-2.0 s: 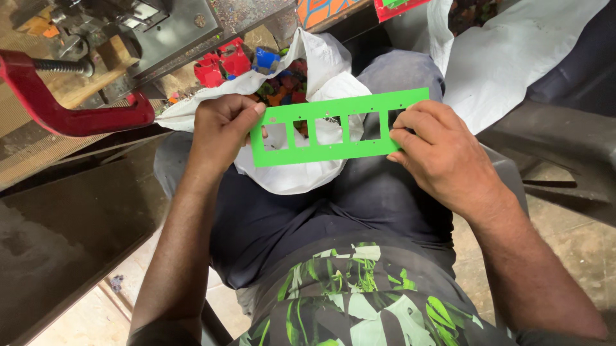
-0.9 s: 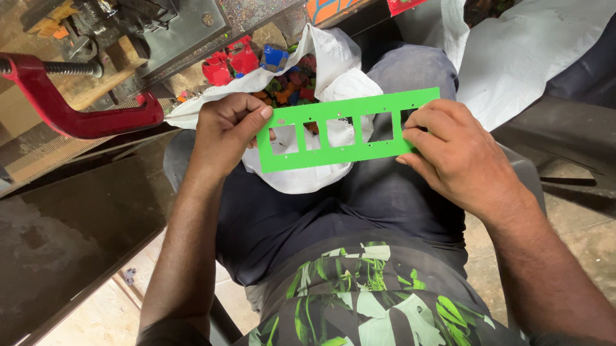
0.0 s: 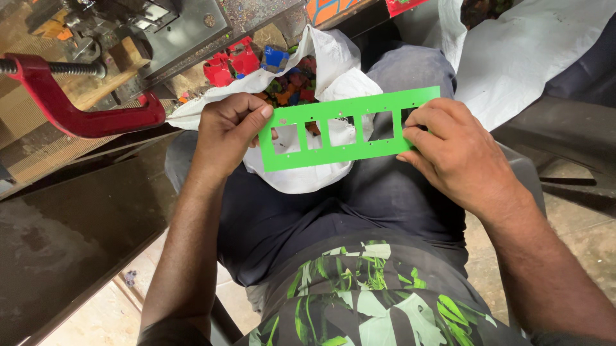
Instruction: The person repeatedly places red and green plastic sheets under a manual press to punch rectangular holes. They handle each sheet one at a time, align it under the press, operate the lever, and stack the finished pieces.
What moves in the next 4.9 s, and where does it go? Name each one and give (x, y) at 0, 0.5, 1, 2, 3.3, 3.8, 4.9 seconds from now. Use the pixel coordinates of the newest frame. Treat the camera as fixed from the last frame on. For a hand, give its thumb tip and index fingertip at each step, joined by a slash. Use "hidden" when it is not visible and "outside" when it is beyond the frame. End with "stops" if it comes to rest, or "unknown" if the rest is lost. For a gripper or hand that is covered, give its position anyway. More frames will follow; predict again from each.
green plastic plate with cutouts: (350, 129) (355, 126) (354, 131) (336, 153) (360, 123) (371, 118) (377, 116)
narrow white switch: hidden hidden hidden hidden (338, 74) (310, 151) (318, 149)
left hand: (269, 109)/(271, 115) (272, 109)/(283, 108) (275, 109)/(284, 118) (266, 145)/(274, 146) (286, 126)/(302, 135) (296, 127)/(310, 130) (296, 124)/(313, 130)
right hand: (402, 161)/(408, 135) (408, 156)/(413, 132) (404, 170)/(414, 145) outside (340, 83)/(342, 59) (325, 171)/(312, 160) (331, 172)/(311, 130)

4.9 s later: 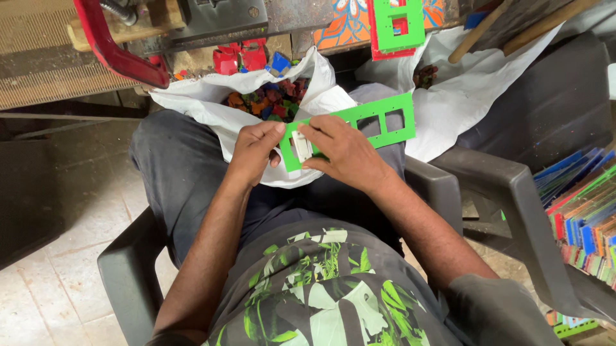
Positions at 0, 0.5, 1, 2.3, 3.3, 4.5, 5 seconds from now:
green plastic plate with cutouts: (346, 132) (346, 134) (341, 138) (338, 136) (354, 125) stops
narrow white switch: (302, 146) (310, 125) outside hidden hidden hidden hidden
white square socket: hidden hidden hidden outside (312, 129) (309, 137) (308, 137)
left hand: (280, 125)/(292, 134) (278, 127)/(289, 139) (275, 123)/(285, 136) (275, 119)/(284, 133) (285, 119)/(296, 132) (290, 121)/(300, 129) (291, 123)/(301, 126)
right hand: (307, 168)/(301, 128) (312, 140)/(319, 104) outside outside (309, 145)/(320, 127) (311, 158)/(309, 117) (311, 161)/(317, 116)

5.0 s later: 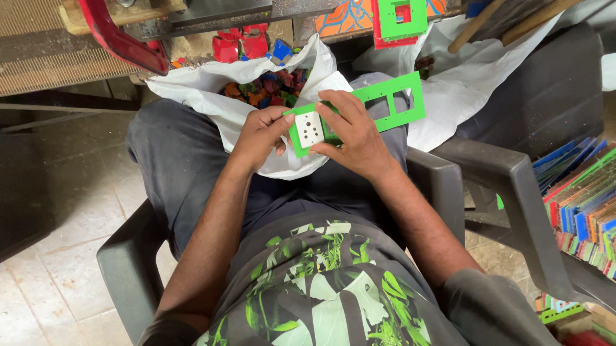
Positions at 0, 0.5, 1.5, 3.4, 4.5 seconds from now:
green plastic plate with cutouts: (356, 113) (357, 114) (357, 114) (346, 118) outside
left hand: (291, 116)/(301, 118) (291, 114)/(301, 122) (291, 116)/(301, 119) (279, 112)/(289, 123) (285, 109)/(295, 108)
right hand: (312, 153)/(318, 108) (317, 153)/(314, 111) (322, 154)/(319, 102) outside outside

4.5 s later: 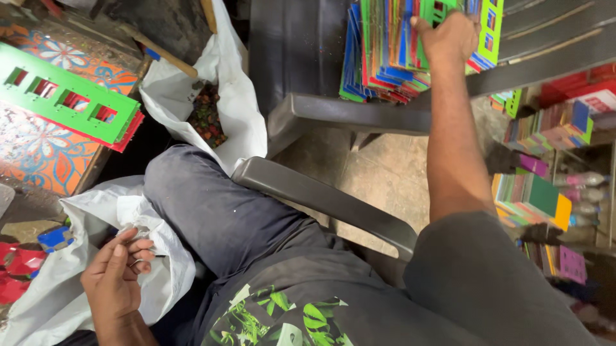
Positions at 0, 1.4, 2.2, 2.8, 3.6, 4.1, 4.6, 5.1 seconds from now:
green plastic plate with cutouts: (60, 94) (57, 89) (75, 162) outside outside outside outside outside
left hand: (119, 247)/(132, 233) (126, 243)/(134, 230) outside/(5, 229) outside (34, 244)/outside (32, 247)/outside (9, 285)/outside (4, 295)/outside
right hand: (413, 23)/(449, 23) (111, 139)/(101, 79) (147, 144)/(118, 128) (41, 99)/(13, 78) (41, 104)/(17, 73) (35, 108)/(10, 77) (11, 145)/outside (2, 144)/outside

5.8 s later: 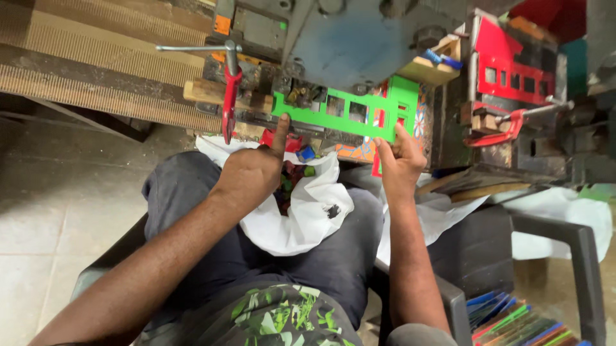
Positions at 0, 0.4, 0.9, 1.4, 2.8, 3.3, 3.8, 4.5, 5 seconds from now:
green plastic plate with cutouts: (335, 109) (333, 104) (332, 106) (332, 106) outside outside outside hidden hidden
green plastic plate with cutouts: (403, 104) (403, 104) (403, 104) (403, 104) (403, 104) (403, 104) (403, 104) (415, 133) (361, 125)
left hand: (271, 166)/(279, 116) (273, 163)/(280, 114) (273, 164)/(281, 114) (270, 161)/(280, 114) (246, 179)/(258, 160) (240, 181)/(249, 162) (265, 193)/(271, 177) (277, 182)/(287, 163) (296, 162)/(311, 126)
right hand: (377, 140)/(394, 123) (379, 139)/(395, 123) (378, 138)/(386, 120) (380, 137)/(382, 123) outside outside (441, 212)/(453, 209) (408, 165)/(430, 141) (381, 163)/(387, 137)

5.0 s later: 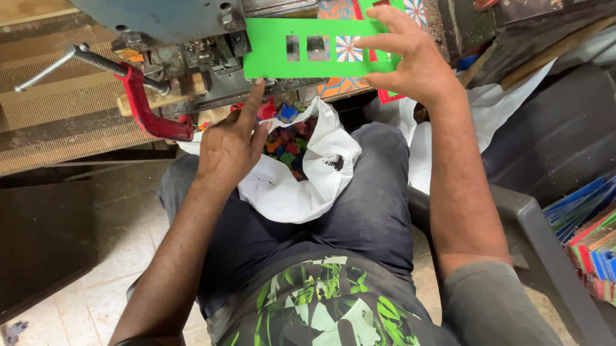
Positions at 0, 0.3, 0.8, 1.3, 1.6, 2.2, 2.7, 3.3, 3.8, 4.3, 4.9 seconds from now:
green plastic plate with cutouts: (322, 48) (326, 57) (321, 45) (329, 46) (329, 44) (329, 41) (298, 43) (283, 47) stops
left hand: (268, 125)/(256, 79) (266, 126)/(256, 81) (265, 127)/(252, 79) (269, 130)/(260, 81) (271, 131)/(261, 83) (271, 131)/(260, 81) (254, 133)/(226, 82) (240, 135)/(210, 86) (239, 135)/(209, 86) (239, 135)/(209, 86) (236, 130)/(211, 84)
right hand: (369, 83)/(359, 47) (374, 83)/(363, 51) (366, 70)/(377, 22) (379, 72)/(393, 47) (385, 69)/(395, 45) (389, 56)/(397, 28) (352, 56)/(366, 26) (336, 62)/(355, 26) (333, 63)/(353, 31) (329, 66)/(334, 40) (327, 68)/(334, 43)

